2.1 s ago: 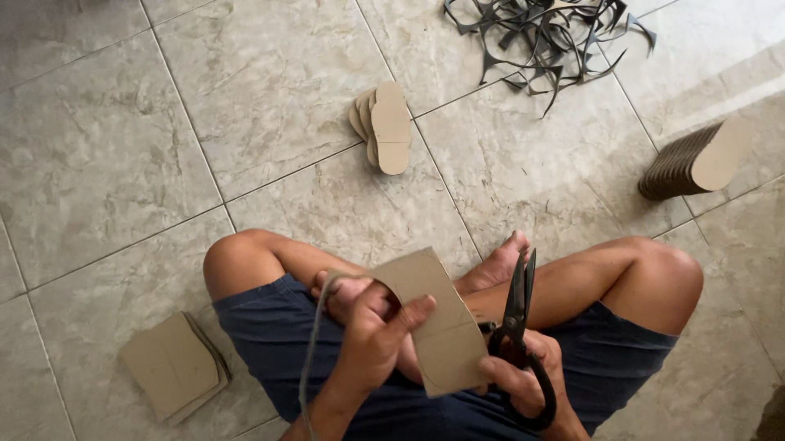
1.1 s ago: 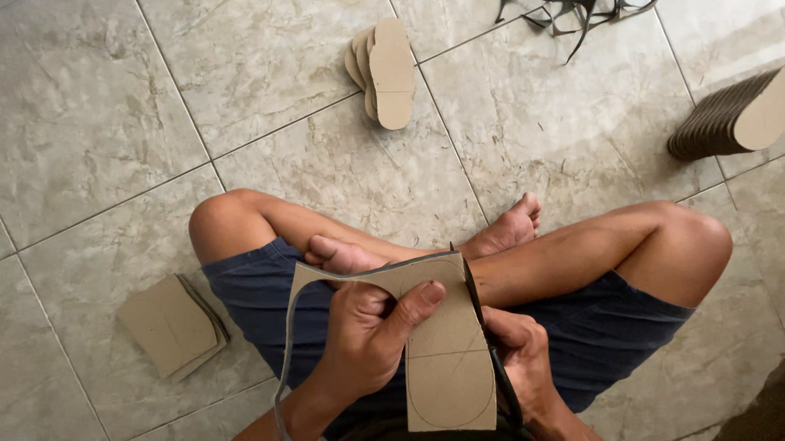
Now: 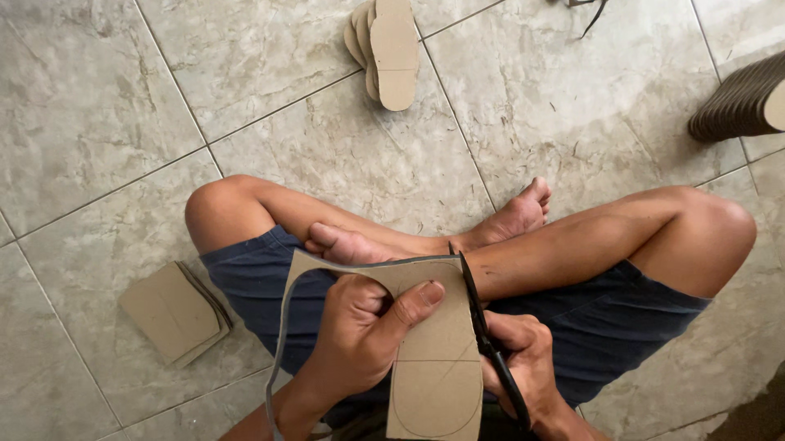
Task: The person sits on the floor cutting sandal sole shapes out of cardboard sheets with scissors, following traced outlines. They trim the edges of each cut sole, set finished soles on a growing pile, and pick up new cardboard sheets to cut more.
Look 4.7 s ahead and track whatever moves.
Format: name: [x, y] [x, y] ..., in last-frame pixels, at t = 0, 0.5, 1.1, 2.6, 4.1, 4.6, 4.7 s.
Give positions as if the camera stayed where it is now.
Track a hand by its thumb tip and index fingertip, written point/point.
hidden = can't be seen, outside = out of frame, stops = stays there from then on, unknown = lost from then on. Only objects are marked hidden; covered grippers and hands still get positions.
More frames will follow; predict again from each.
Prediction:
black scissors: [482, 333] [479, 332] [472, 335] [473, 322] [464, 329] [481, 346] [488, 354]
cardboard sole with dark backing: [435, 348] [422, 364] [384, 370] [361, 296] [383, 253] [408, 285] [410, 292]
left hand: [433, 292]/[442, 300] [436, 307]/[444, 317] [421, 324]/[413, 335] [412, 291]/[421, 305] [403, 271]/[408, 282] [420, 305]/[432, 300] [425, 300]/[441, 288]
right hand: [455, 347]/[460, 332] [453, 358]/[462, 345] [454, 374]/[452, 346] [473, 365]/[450, 322] [470, 375]/[445, 324] [452, 362]/[449, 327] [450, 363]/[459, 339]

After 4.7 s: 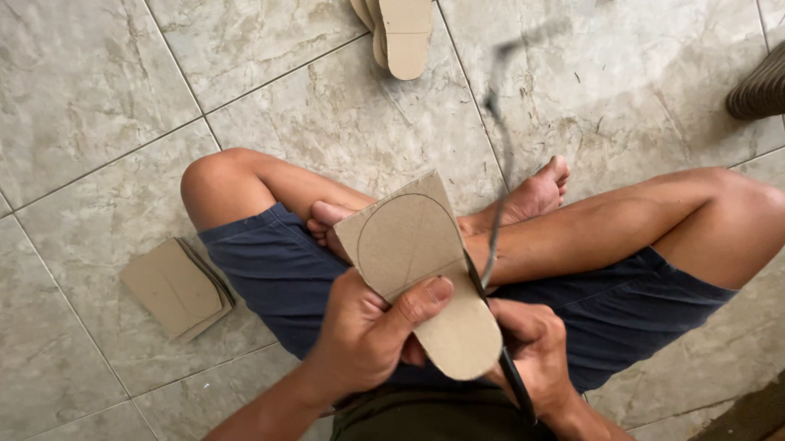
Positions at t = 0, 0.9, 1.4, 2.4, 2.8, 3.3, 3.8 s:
black scissors: [500, 341] [501, 327] [492, 321] [488, 317] [495, 297] [487, 308] [486, 317]
cardboard sole with dark backing: [422, 277] [444, 311] [444, 327] [414, 347] [398, 271] [379, 280] [374, 277]
left hand: [439, 287]/[455, 273] [432, 281]/[445, 285] [433, 284]/[447, 280] [430, 308]/[442, 306] [460, 303]/[440, 255] [413, 275]/[421, 256] [415, 276]/[422, 279]
right hand: [460, 348]/[469, 324] [470, 342]/[465, 314] [469, 344]/[471, 328] [474, 357]/[481, 338] [484, 341]/[469, 298] [478, 353]/[460, 314] [483, 362]/[460, 323]

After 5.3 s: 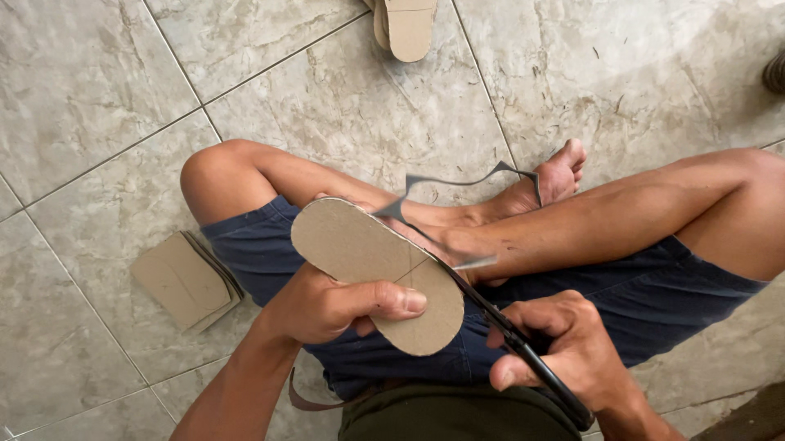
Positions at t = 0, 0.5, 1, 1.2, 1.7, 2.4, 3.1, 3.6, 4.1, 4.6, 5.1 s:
black scissors: [505, 328] [542, 262] [516, 276] [513, 289] [572, 233] [530, 225] [521, 250] [512, 270] [515, 256] [642, 236] [509, 153]
cardboard sole with dark backing: [380, 272] [466, 274] [453, 246] [458, 250] [492, 247] [479, 240] [474, 237] [464, 260] [447, 239] [525, 180] outside
thin cardboard offcut strip: [417, 186] [418, 126] stops
left hand: [409, 297]/[412, 291] [452, 245]/[447, 218] [429, 246]/[447, 227] [438, 251]/[456, 230] [464, 273]/[493, 244] [461, 260]/[485, 218] [463, 244]/[476, 220] [448, 249]/[466, 234] [413, 211]/[428, 228] [402, 213]/[436, 192] [423, 202]/[438, 184]
right hand: [494, 380]/[506, 348] [498, 305]/[494, 279] [488, 298]/[488, 270] [483, 295]/[488, 293] [545, 268]/[531, 268] [531, 239]/[500, 263] [496, 270]/[480, 294] [493, 294]/[496, 258] [501, 272]/[491, 278] [550, 227]/[562, 214] [484, 170]/[502, 163]

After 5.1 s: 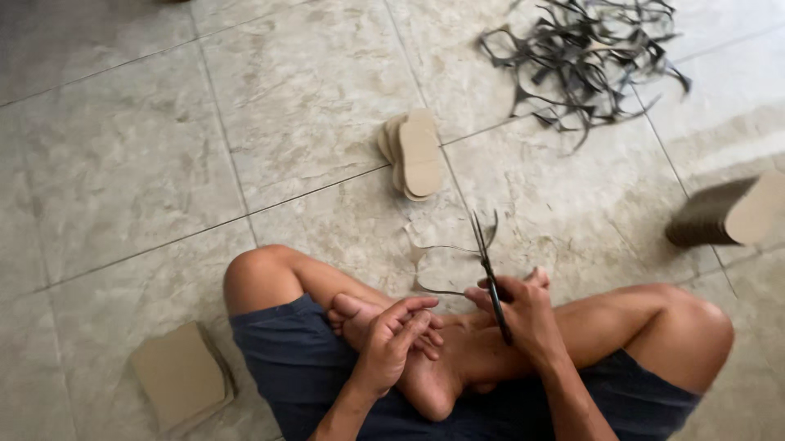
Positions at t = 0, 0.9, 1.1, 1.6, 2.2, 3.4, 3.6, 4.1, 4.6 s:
black scissors: [492, 282] [563, 270] [541, 263] [513, 271] [436, 310] [463, 368] [457, 375] [460, 382] [464, 386]
thin cardboard offcut strip: [423, 250] [561, 47] [480, 81] stops
cardboard sheet with X-marked sole outlines: [179, 375] [179, 375] [179, 375] [179, 375] [174, 367] [382, 262] [400, 275] [408, 287] [413, 291]
left hand: [424, 316]/[436, 302] [574, 143]/[571, 97] [550, 222]/[553, 204] [262, 332]/[253, 313] [180, 395]/[137, 408] [401, 316]/[417, 324] [412, 334]/[422, 345] [414, 342]/[420, 354] [416, 345]/[419, 370]
right hand: [472, 293]/[486, 289] [558, 268]/[531, 269] [531, 266]/[515, 271] [497, 287]/[495, 280] [435, 328]/[427, 326] [470, 406]/[443, 367] [463, 412]/[433, 364] [455, 428]/[446, 380] [449, 432]/[464, 406]

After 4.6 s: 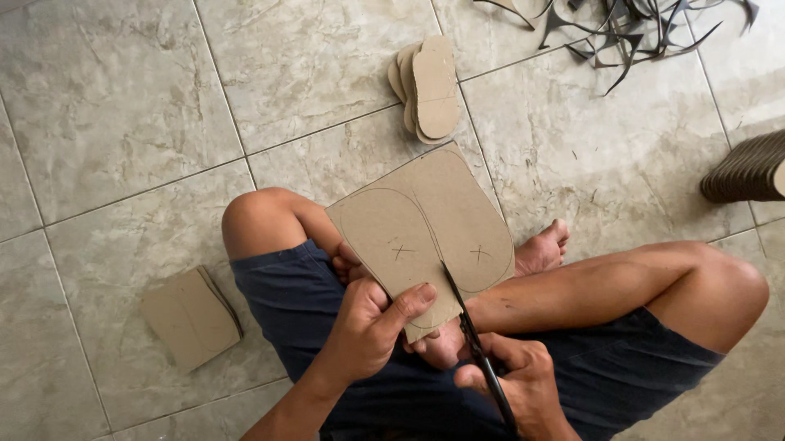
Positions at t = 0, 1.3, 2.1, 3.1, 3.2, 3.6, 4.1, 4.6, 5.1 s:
black scissors: [472, 336] [482, 358] [480, 341] [496, 353] [494, 354] [491, 346] stops
cardboard sheet with X-marked sole outlines: [424, 236] [439, 273] [451, 301] [463, 312] [460, 315] [459, 329] [448, 350] [430, 358] [408, 339]
left hand: [428, 292]/[429, 317] [431, 303]/[443, 316] [428, 313]/[433, 333] [438, 296]/[437, 321] [435, 297]/[440, 314] [444, 302]/[451, 320] [448, 317]/[455, 320] [453, 325]/[454, 339] [436, 286]/[447, 301]
right hand: [456, 379]/[471, 355] [460, 367]/[470, 359] [484, 383]/[478, 380] [478, 369]/[479, 355] [482, 370]/[484, 359] [480, 377]/[489, 365] [480, 379]/[484, 361] [484, 386]/[482, 368] [478, 388]/[478, 369]

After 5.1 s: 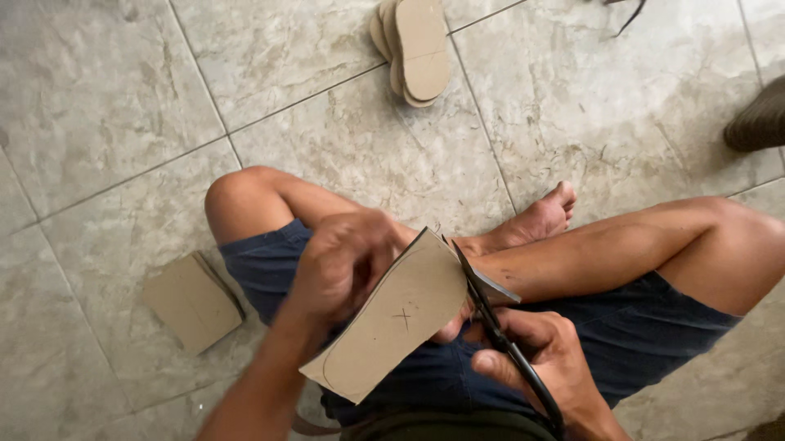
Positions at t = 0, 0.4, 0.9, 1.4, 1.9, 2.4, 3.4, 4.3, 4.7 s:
black scissors: [487, 316] [490, 306] [490, 315] [497, 317] [489, 323] [496, 317] [490, 335] [506, 339] [513, 344]
cardboard sheet with X-marked sole outlines: [395, 316] [394, 301] [388, 302] [394, 303] [381, 273] [390, 238] [412, 258] [446, 297] [463, 320]
left hand: [418, 259]/[434, 275] [434, 287]/[450, 273] [437, 292]/[452, 284] [435, 296]/[446, 286] [425, 287]/[437, 292] [411, 245]/[412, 250] [412, 263]/[418, 268] [443, 295]/[456, 300] [444, 285]/[455, 271]
right hand: [475, 360]/[476, 339] [484, 349]/[471, 317] [490, 362]/[467, 314] [507, 371]/[481, 325] [497, 373]/[464, 318] [497, 377]/[475, 339] [488, 391]/[480, 354] [476, 360]/[485, 336] [482, 365]/[488, 337]

